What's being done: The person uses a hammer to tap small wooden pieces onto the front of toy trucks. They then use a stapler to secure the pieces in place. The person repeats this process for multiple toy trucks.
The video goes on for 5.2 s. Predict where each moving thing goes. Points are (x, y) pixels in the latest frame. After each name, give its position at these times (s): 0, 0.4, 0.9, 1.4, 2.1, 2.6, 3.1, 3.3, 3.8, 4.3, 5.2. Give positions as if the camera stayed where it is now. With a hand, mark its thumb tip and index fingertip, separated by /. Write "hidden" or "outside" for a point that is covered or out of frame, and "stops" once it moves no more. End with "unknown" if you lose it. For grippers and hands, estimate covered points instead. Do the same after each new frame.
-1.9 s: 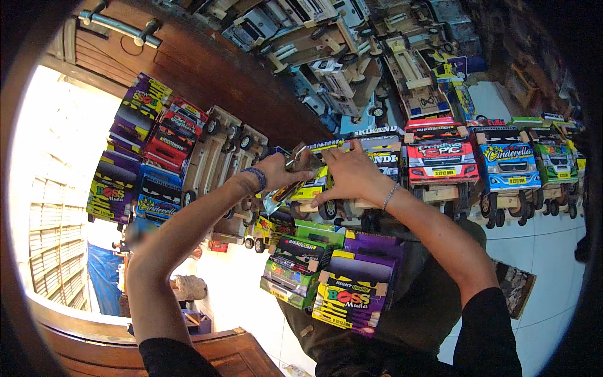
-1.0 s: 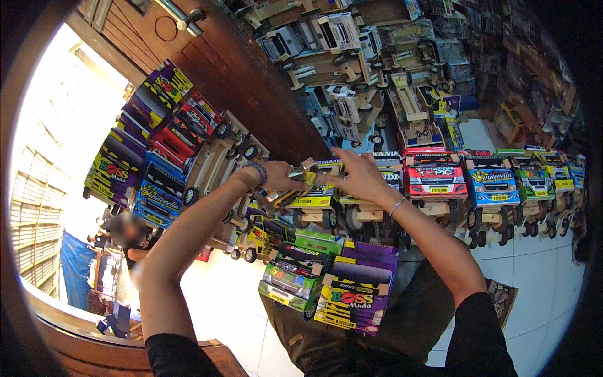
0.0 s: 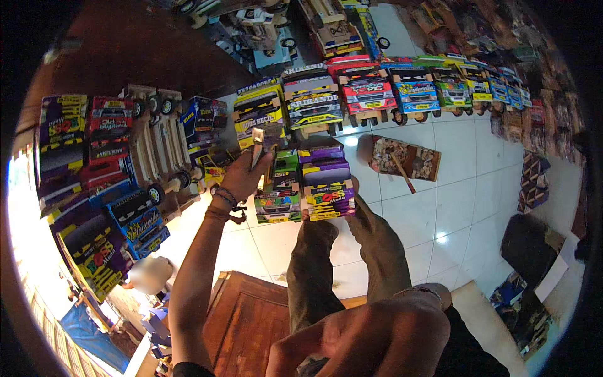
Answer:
metal staple gun: (261, 145) (309, 122) (314, 116) (313, 113) (314, 111) (314, 112) (316, 113) (317, 113) (295, 124) (270, 119) (273, 106)
left hand: (272, 156)/(261, 155) (317, 133)/(298, 129) (324, 123)/(305, 120) (325, 118)/(305, 120) (324, 119)/(306, 121) (328, 116)/(306, 120) (330, 116)/(303, 128) (330, 115)/(302, 130) (306, 130)/(284, 130) (272, 126)/(259, 119) (265, 113)/(259, 101)
right hand: outside (338, 128)/(343, 102) (333, 132)/(337, 88) (332, 132)/(335, 91) (330, 135)/(333, 91) (329, 136)/(332, 94) (331, 133)/(334, 94) (331, 134)/(335, 94) (325, 137)/(328, 95) (300, 141)/(299, 105) (299, 141)/(295, 108)

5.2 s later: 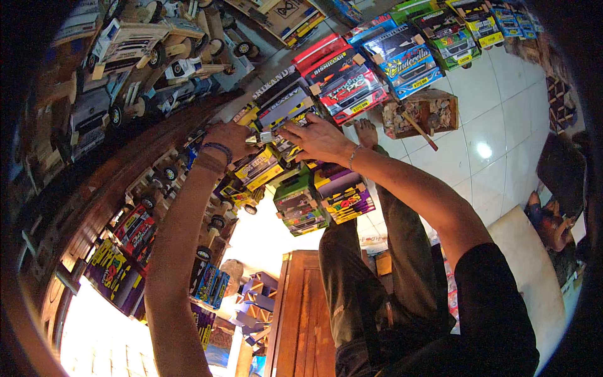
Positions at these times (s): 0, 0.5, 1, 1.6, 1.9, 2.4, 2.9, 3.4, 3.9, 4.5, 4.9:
metal staple gun: (259, 138) (258, 140) (260, 138) (279, 101) (293, 99) (295, 97) (298, 98) (295, 102) (326, 78) (328, 84) (327, 86)
left hand: (255, 152)/(244, 138) (257, 150)/(243, 139) (261, 149)/(245, 137) (282, 118)/(265, 105) (296, 116)/(278, 99) (298, 114)/(276, 101) (306, 113)/(275, 104) (305, 115)/(276, 109) (345, 93)/(306, 93) (350, 97)/(312, 99) (347, 99)/(309, 103)
right hand: (299, 160)/(281, 130) (301, 161)/(282, 132) (300, 161)/(283, 131) (350, 131)/(334, 88) (345, 130)/(327, 92) (343, 130)/(326, 93) (341, 130)/(325, 94) (346, 132)/(330, 87) (375, 114)/(350, 53) (371, 117)/(350, 57) (371, 116)/(351, 57)

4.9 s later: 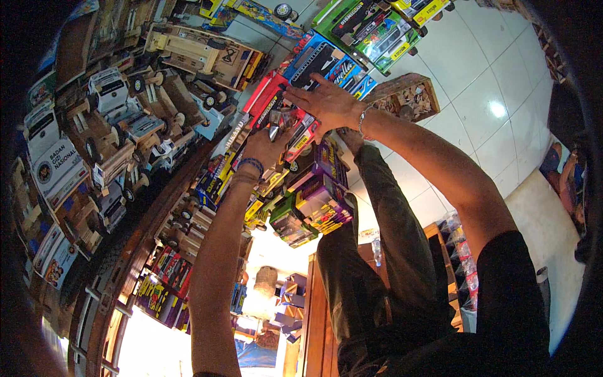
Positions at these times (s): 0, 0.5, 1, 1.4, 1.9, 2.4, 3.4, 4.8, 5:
metal staple gun: (277, 125) (278, 124) (280, 119) (272, 138) (304, 134) (288, 112) (282, 103) (301, 91) (323, 82)
left hand: (293, 134)/(269, 143) (297, 130)/(268, 138) (298, 122)/(273, 138) (289, 144)/(271, 148) (319, 144)/(298, 141) (306, 126)/(277, 125) (293, 120)/(261, 113) (319, 103)/(296, 99) (337, 97)/(313, 100)
right hand: (321, 142)/(285, 95) (321, 142)/(286, 95) (322, 142)/(287, 95) (329, 134)/(305, 80) (349, 113)/(318, 79) (345, 122)/(312, 89) (343, 123)/(310, 92) (374, 98)/(332, 50) (377, 97)/(333, 51)

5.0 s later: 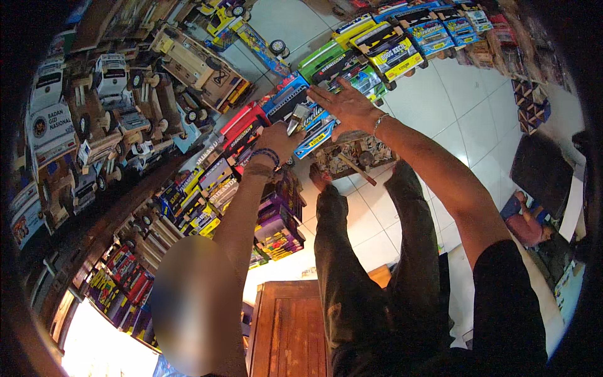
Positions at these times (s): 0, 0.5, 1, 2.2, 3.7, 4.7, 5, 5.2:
metal staple gun: (296, 120) (292, 128) (291, 128) (298, 120) (299, 98) stops
left hand: (305, 135)/(283, 135) (311, 139)/(281, 146) (311, 139)/(280, 146) (317, 125)/(289, 142) (307, 114)/(280, 103) (307, 109)/(276, 96) (309, 109)/(275, 99) (309, 109)/(276, 102)
right hand: (340, 139)/(311, 93) (333, 144)/(304, 97) (331, 145)/(302, 97) (334, 144)/(306, 98) (350, 128)/(327, 93) stops

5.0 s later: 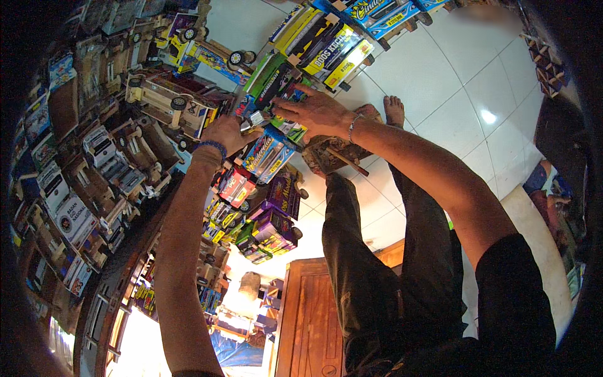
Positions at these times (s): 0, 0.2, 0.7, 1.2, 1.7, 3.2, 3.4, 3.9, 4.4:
metal staple gun: (253, 121) (254, 120) (232, 124) (249, 115) (273, 93) (277, 93) (277, 93) (278, 94) (264, 91)
left hand: (263, 136)/(234, 129) (263, 135)/(236, 131) (244, 135)/(221, 133) (261, 128)/(231, 127) (291, 108)/(254, 116) (297, 102)/(261, 115) (300, 100)/(263, 116) (299, 98)/(266, 117) (282, 104)/(250, 111)
right hand: (310, 142)/(275, 112) (311, 140)/(276, 111) (310, 140)/(274, 109) (326, 122)/(301, 78) (331, 117)/(296, 72) (329, 120)/(293, 74) (329, 120)/(292, 74) (329, 120)/(292, 74) (342, 102)/(308, 57)

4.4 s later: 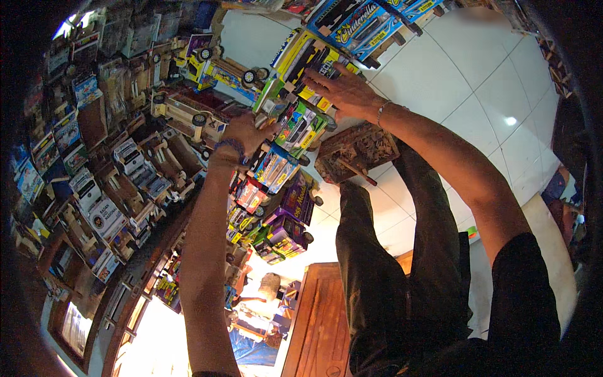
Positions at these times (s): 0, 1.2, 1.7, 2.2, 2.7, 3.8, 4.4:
metal staple gun: (268, 114) (270, 96) (271, 94) (276, 92) (278, 90) (280, 89) (283, 78)
left hand: (282, 126)/(258, 130) (271, 118)/(249, 99) (276, 116)/(253, 97) (277, 112)/(259, 92) (281, 110)/(260, 96) (287, 105)/(260, 98) (296, 92)/(272, 95)
right hand: (341, 119)/(304, 80) (334, 114)/(299, 89) (333, 113)/(300, 89) (330, 108)/(299, 89) (331, 107)/(299, 89) (328, 102)/(302, 87) (360, 89)/(316, 44)

